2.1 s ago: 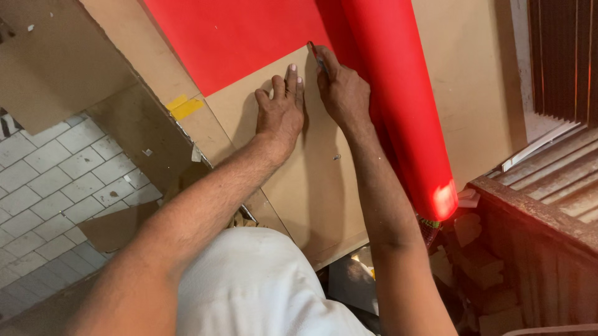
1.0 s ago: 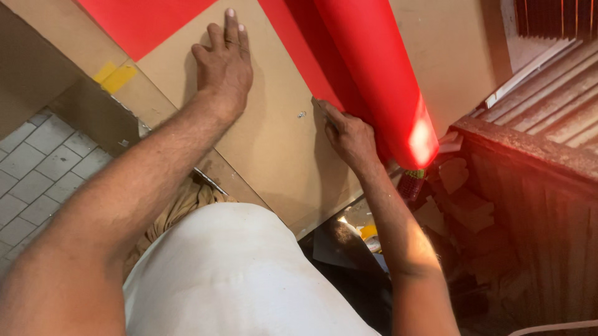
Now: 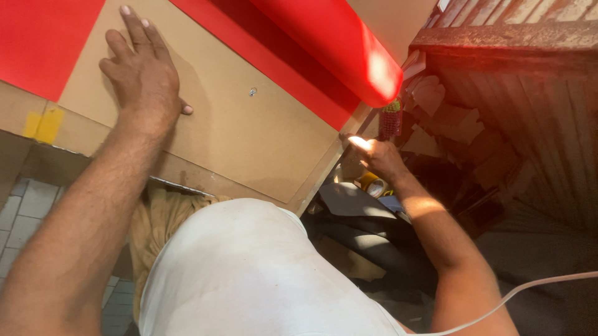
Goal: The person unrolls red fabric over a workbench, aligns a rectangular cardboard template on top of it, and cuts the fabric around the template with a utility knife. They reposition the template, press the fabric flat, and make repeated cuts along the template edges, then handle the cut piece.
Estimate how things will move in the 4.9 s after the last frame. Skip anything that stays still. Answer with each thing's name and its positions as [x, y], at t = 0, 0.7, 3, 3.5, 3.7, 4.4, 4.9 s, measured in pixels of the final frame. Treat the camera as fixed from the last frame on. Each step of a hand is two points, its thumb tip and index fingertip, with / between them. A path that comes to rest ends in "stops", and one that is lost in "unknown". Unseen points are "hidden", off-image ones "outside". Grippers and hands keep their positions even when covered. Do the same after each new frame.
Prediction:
rectangular cardboard template: [213, 105] [213, 105] [213, 105] [213, 105] [213, 105] [228, 120] [196, 73]
teal and red utility knife: [357, 147] [196, 185] [42, 158] outside [35, 57] [52, 30] [45, 15]
rectangular red fabric piece: hidden hidden hidden hidden hidden [316, 178] [322, 243]
left hand: [187, 115]/[142, 23] [184, 113]/[208, 67] [162, 87]/[194, 85] [46, 118]/[63, 120] [66, 79]/[61, 50] [71, 56]/outside [58, 36]/outside
right hand: [361, 158]/[349, 137] [199, 197]/[195, 162] [25, 164]/[60, 144] [50, 161]/[102, 144] [240, 176]/[270, 185] [303, 180]/[293, 173] [319, 244]/[313, 258]

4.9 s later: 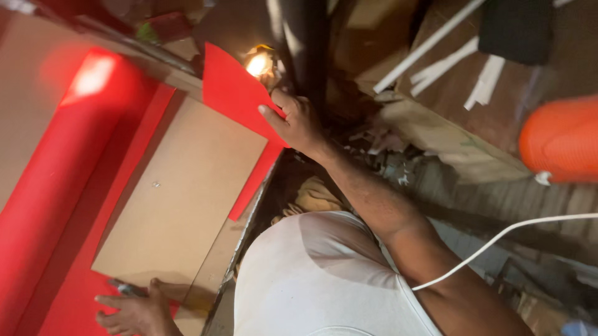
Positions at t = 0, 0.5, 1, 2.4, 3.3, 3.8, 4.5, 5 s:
rectangular cardboard template: [178, 201] [179, 179] [179, 179] [179, 179] [193, 149] outside outside outside
teal and red utility knife: [129, 289] hidden hidden [134, 283] [134, 283] [151, 257] [174, 224] [193, 219]
rectangular red fabric piece: [245, 112] [507, 68] [516, 66] [248, 315] stops
left hand: [154, 281]/[95, 304] [305, 140]/[280, 129] [389, 83]/[379, 60] [149, 315]/[123, 327] [172, 300]/[141, 303] outside outside outside
right hand: [265, 108]/[284, 112] [535, 70]/[536, 63] [517, 108]/[519, 116] [244, 171]/[241, 140] [264, 89]/[261, 86] [131, 278]/[130, 277] [163, 269]/[153, 257] [174, 295]/[165, 288]

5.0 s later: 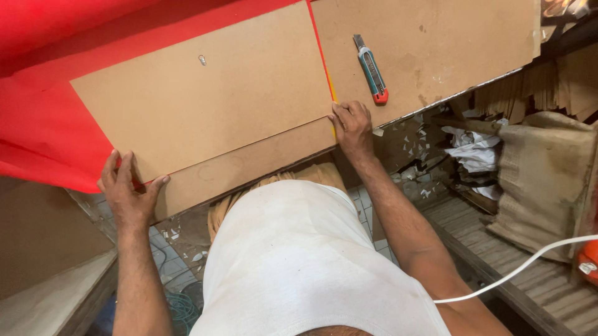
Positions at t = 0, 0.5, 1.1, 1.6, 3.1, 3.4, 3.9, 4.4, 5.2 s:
rectangular cardboard template: [210, 91] [214, 94] [216, 97] [223, 95] [205, 93] [204, 94] [206, 93] [211, 88] [209, 87]
left hand: [168, 181]/[129, 155] [171, 187]/[135, 162] [157, 187]/[130, 171] [152, 188]/[124, 170] [145, 183]/[127, 172] [143, 181]/[127, 171] [143, 180]/[124, 170] stops

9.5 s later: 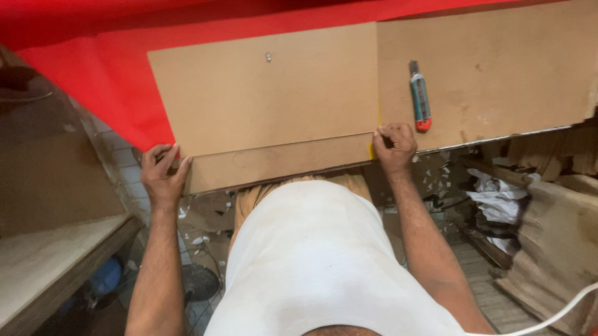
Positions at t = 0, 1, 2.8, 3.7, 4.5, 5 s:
teal and red utility knife: [420, 97] [421, 80] hidden [409, 21] [338, 128] [172, 127]
left hand: [190, 161]/[175, 146] [212, 125]/[180, 111] [225, 121]/[186, 84] [253, 123]/[208, 109] [223, 120]/[216, 75] [206, 110]/[209, 80]
right hand: [377, 133]/[381, 130] [412, 88]/[424, 68] [184, 47]/[177, 49] [401, 24]/[376, 17] [323, 134]/[321, 118] [154, 143]/[161, 125]

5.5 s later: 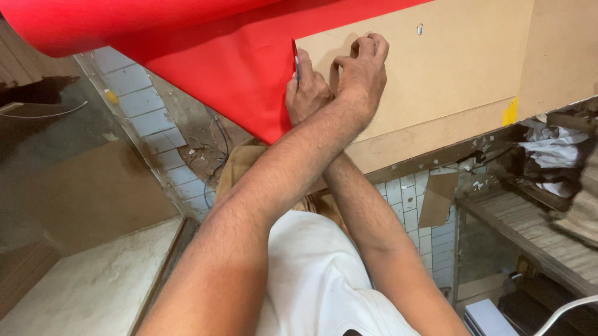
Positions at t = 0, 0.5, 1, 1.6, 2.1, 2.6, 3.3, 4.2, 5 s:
rectangular cardboard template: [416, 63] [416, 63] [416, 63] [416, 63] [416, 63] [416, 63] [429, 75] outside hidden
teal and red utility knife: [297, 67] [291, 73] [308, 126] [326, 184] [488, 114] [576, 62] [576, 62] [576, 62] hidden
rectangular red fabric piece: hidden hidden hidden hidden hidden hidden [580, 113] outside outside
left hand: [344, 87]/[359, 57] [337, 86]/[356, 61] [348, 80]/[359, 61] [354, 77]/[381, 52] [331, 133]/[328, 105] [323, 132]/[317, 109] [331, 123]/[313, 106] outside outside
right hand: [293, 75]/[301, 41] [292, 78]/[301, 48] [302, 147]/[311, 130] [328, 189]/[336, 169] [491, 126]/[529, 114] [512, 76]/[529, 70] outside outside outside

